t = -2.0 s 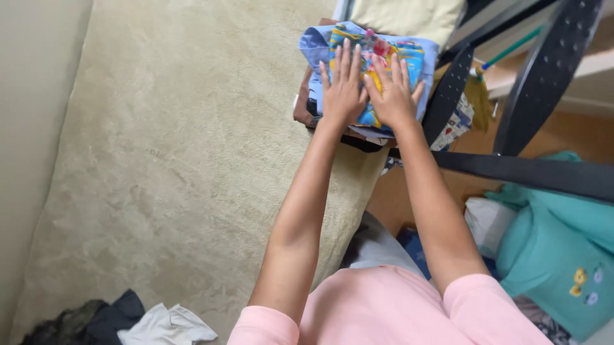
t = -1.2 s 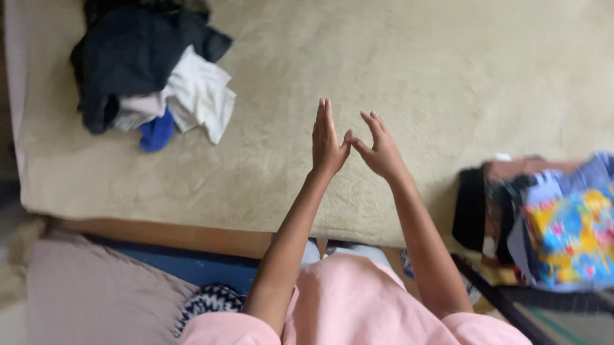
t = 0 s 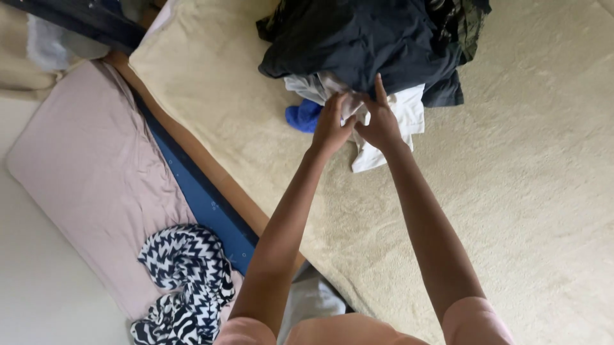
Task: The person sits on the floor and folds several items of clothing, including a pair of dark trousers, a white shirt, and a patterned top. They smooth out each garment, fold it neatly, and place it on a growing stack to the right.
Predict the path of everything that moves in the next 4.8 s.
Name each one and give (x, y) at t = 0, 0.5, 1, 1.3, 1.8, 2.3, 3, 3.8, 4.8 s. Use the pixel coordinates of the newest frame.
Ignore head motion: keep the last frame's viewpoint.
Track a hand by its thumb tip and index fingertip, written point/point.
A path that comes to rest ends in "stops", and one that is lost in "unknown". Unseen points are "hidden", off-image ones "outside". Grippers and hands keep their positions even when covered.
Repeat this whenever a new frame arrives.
dark grey button-up shirt: (360, 43) (403, 73) (462, 241) (527, 284) outside (588, 320) outside outside (522, 282)
left hand: (355, 116)/(347, 90) (321, 96)/(331, 98) (371, 206)/(364, 194) (419, 232)/(398, 204) (609, 280)/(588, 248) (450, 245)/(434, 216) (487, 213)/(474, 179) (506, 214)/(504, 200) (352, 210)/(345, 210)
right hand: (357, 123)/(357, 99) (387, 149)/(391, 139) (412, 295)/(414, 302) (497, 332)/(496, 319) outside (499, 310)/(512, 311) (504, 327)/(541, 342) outside (461, 308)/(458, 319)

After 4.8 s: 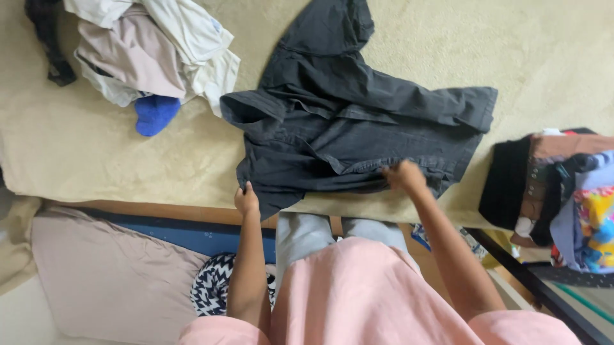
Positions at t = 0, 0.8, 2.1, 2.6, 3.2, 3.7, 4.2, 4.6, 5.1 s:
dark grey button-up shirt: (350, 125) (349, 120) (358, 117) (357, 112) (360, 113) (356, 116) (356, 116) (358, 118) (353, 118)
left hand: (249, 181)/(248, 184) (278, 171)/(265, 159) (291, 146)/(279, 145) (297, 138)/(284, 146) (289, 144)/(292, 143) (288, 145)/(288, 141) (287, 149)/(289, 142) (289, 141)/(288, 138) (288, 141)/(286, 139)
right hand: (382, 169)/(390, 178) (302, 120)/(288, 109) (302, 120)/(303, 122) (301, 129)/(303, 124) (299, 133)/(301, 129) (290, 136)/(290, 131) (293, 136)/(293, 135) stops

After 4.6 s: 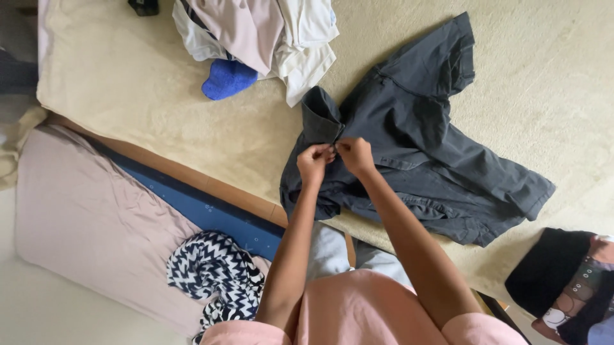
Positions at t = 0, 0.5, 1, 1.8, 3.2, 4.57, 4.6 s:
dark grey button-up shirt: (408, 153) (403, 151) (400, 149) (401, 151) (402, 155) (505, 171) (509, 166)
left hand: (329, 148)/(329, 144) (329, 148)/(328, 145) (330, 151)/(329, 146) (331, 152)/(326, 152) (297, 157)/(287, 148) (533, 52)/(530, 26) (533, 52)/(530, 26)
right hand: (337, 144)/(338, 142) (336, 146)/(337, 143) (339, 144)/(341, 143) (331, 147)/(334, 145) (365, 187)/(374, 174) outside outside

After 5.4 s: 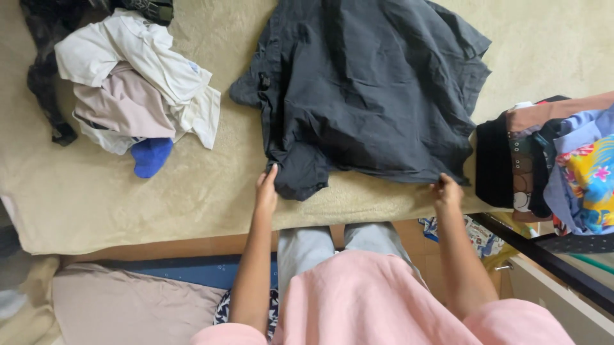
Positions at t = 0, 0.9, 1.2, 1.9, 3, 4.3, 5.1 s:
dark grey button-up shirt: (365, 91) (374, 106) (371, 111) (368, 118) (358, 126) (357, 125) (365, 131)
left hand: (274, 166)/(278, 166) (265, 195)/(288, 178) (272, 187)/(278, 181) (259, 115)/(263, 114) (267, 148)/(260, 151) (251, 169)/(251, 169) (246, 160)/(246, 165)
right hand: (442, 173)/(442, 179) (437, 202)/(439, 188) (434, 206)/(437, 197) (458, 154)/(463, 150) (456, 156)/(466, 152) (468, 172)/(470, 173) (314, 132)/(319, 110)

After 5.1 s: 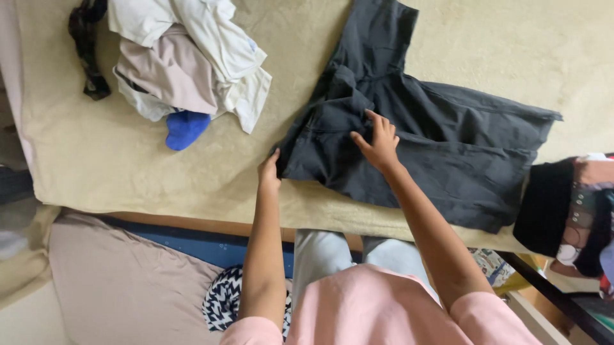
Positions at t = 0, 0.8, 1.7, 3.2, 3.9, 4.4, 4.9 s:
dark grey button-up shirt: (408, 144) (401, 148) (391, 172) (385, 178) (389, 179) (381, 176) (345, 168)
left hand: (275, 149)/(273, 152) (335, 80)/(313, 67) (284, 180)/(293, 172) (324, 171)/(321, 145) (334, 177)/(327, 143) (387, 198)/(387, 181) (367, 167)/(359, 166)
right hand: (357, 137)/(368, 115) (474, 138)/(488, 113) (490, 200)/(498, 194) (378, 195)/(387, 166) (472, 210)/(501, 216) (464, 217)/(477, 200) (375, 193)/(388, 174)

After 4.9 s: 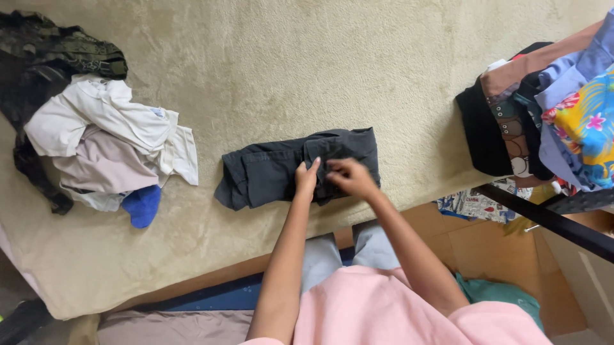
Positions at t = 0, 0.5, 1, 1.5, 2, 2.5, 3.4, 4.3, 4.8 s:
dark grey button-up shirt: (299, 168) (310, 166) (319, 160) (290, 171) (296, 174) (294, 167) outside (613, 94) outside
left hand: (320, 158)/(317, 160) (318, 173)/(299, 161) (331, 168)/(326, 158) (258, 167)/(256, 174) (264, 170)/(263, 176) (263, 168)/(258, 173) (561, 97)/(585, 67) (557, 76)/(568, 37) (554, 69)/(540, 30)
right hand: (334, 178)/(338, 155) (376, 163)/(379, 152) (344, 163)/(357, 135) (263, 192)/(256, 170) (293, 176)/(295, 150) (314, 174)/(328, 164) outside outside outside

